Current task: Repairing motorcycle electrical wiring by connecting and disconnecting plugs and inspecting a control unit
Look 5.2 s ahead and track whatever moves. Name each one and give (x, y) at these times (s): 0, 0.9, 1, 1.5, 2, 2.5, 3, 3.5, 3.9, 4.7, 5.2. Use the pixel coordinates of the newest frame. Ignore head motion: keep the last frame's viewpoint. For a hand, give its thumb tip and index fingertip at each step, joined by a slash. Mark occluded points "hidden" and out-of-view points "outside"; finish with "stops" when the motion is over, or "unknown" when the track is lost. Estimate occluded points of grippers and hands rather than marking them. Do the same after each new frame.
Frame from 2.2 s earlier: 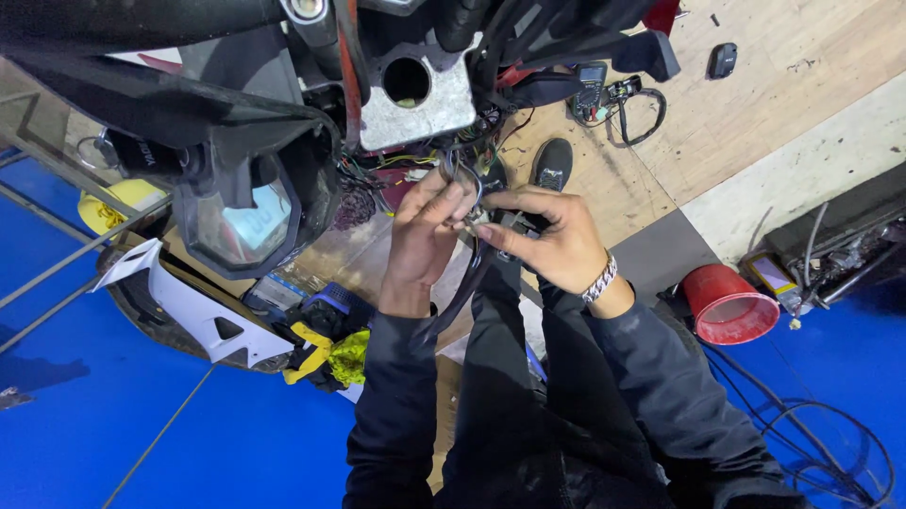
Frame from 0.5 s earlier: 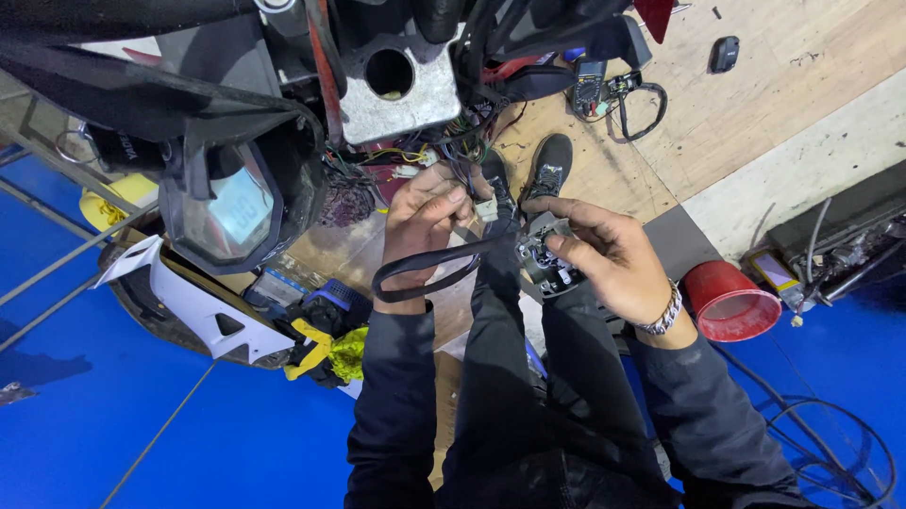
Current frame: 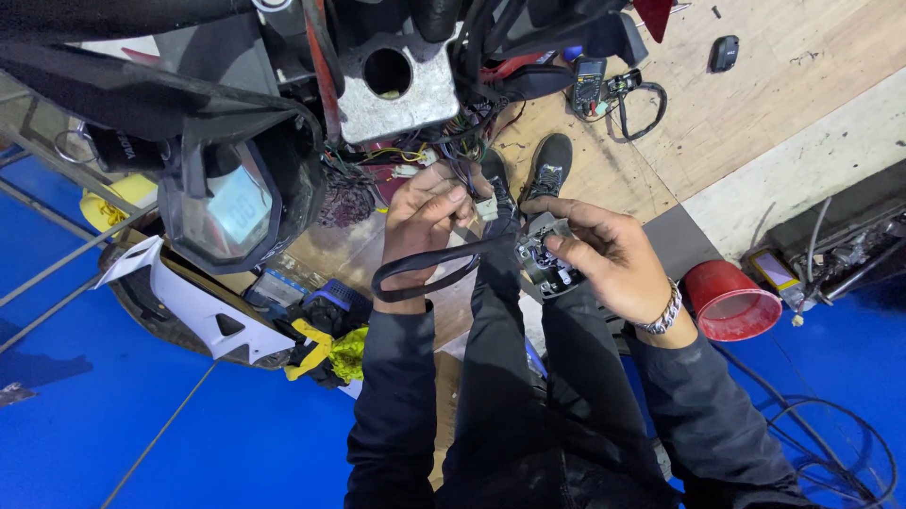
black handlebar switch unit with sleeved cable: (548, 259) (546, 260) (548, 260) (558, 260) (563, 264) (551, 272) (573, 273) (592, 278) (589, 275) (537, 220) (528, 200)
right hand: (546, 240)/(527, 197) (543, 238)/(525, 200) (543, 240)/(527, 203) (551, 234)/(534, 199) (558, 242)/(540, 207) (521, 248)/(517, 259) (580, 212)/(541, 237) (603, 260)/(560, 232) (593, 264)/(562, 235) (490, 228)/(491, 174) (489, 207)/(485, 175)

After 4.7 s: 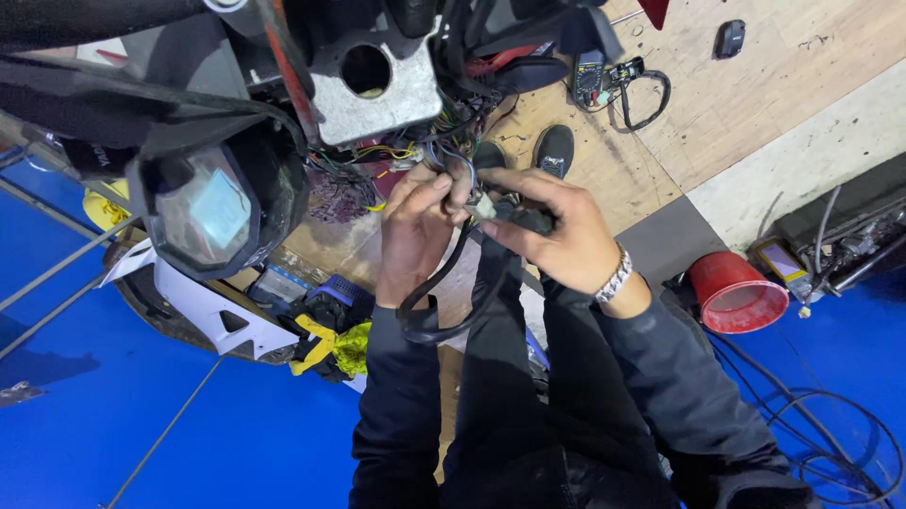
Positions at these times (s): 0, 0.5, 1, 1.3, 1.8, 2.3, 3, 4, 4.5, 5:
black handlebar switch unit with sleeved cable: (529, 221) (529, 203) (524, 207) (520, 197) (522, 191) (537, 194) (531, 211) hidden hidden hidden
wiring harness end with white plug: (478, 204) (470, 191) (462, 192) (450, 196) (464, 189) (472, 205) (473, 196) hidden hidden hidden
open switch housing with cable and pale green plug: (626, 71) (626, 71) (626, 71) (626, 71) (626, 71) (626, 71) (626, 71) (626, 71) (626, 71) (657, 85)
left hand: (449, 181)/(460, 171) (441, 189)/(453, 171) (436, 199)/(448, 171) (440, 189)/(448, 169) (437, 187)/(448, 167) (455, 191)/(453, 173) (465, 214)/(456, 195) (520, 200)/(501, 192) (610, 136)/(597, 121) (650, 116)/(644, 126)
right hand: (481, 229)/(482, 174) (481, 207)/(476, 174) (462, 213)/(457, 179) (460, 190)/(461, 173) (474, 158)/(474, 155) (470, 176)/(460, 169) (504, 173)/(500, 182) (588, 219)/(584, 221) (615, 199)/(613, 194) (701, 161)/(698, 162)

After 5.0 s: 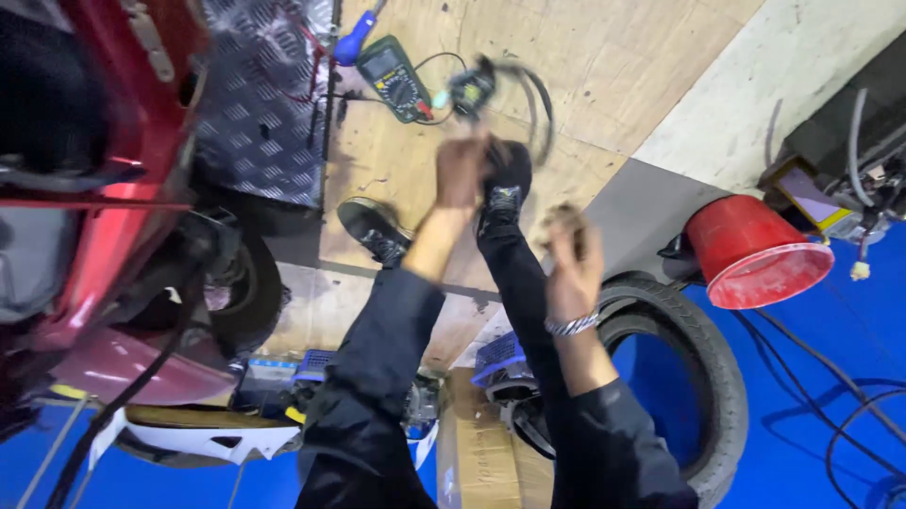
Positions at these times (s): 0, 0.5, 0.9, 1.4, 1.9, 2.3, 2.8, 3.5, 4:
open switch housing with cable and pale green plug: (473, 89) (620, 127) (622, 86) (558, 128) (521, 148) (523, 148) (530, 182) (500, 172) (504, 173)
black switch housing cover: outside outside outside (526, 119) (505, 157) (504, 160) (475, 170) (491, 185) (493, 181)
left hand: (494, 128)/(498, 139) (558, 137)/(543, 114) outside (545, 151)/(526, 90) (522, 182)/(502, 134) (523, 186)/(499, 134) (500, 204)/(462, 148) (501, 213)/(502, 168) (501, 209)/(502, 163)
right hand: (555, 220)/(560, 211) (658, 99)/(616, 88) (638, 71)/(612, 59) (577, 119)/(554, 74) (531, 143)/(512, 98) (537, 134)/(503, 97) (571, 209)/(512, 141) (506, 140)/(477, 166) (507, 147)/(477, 162)

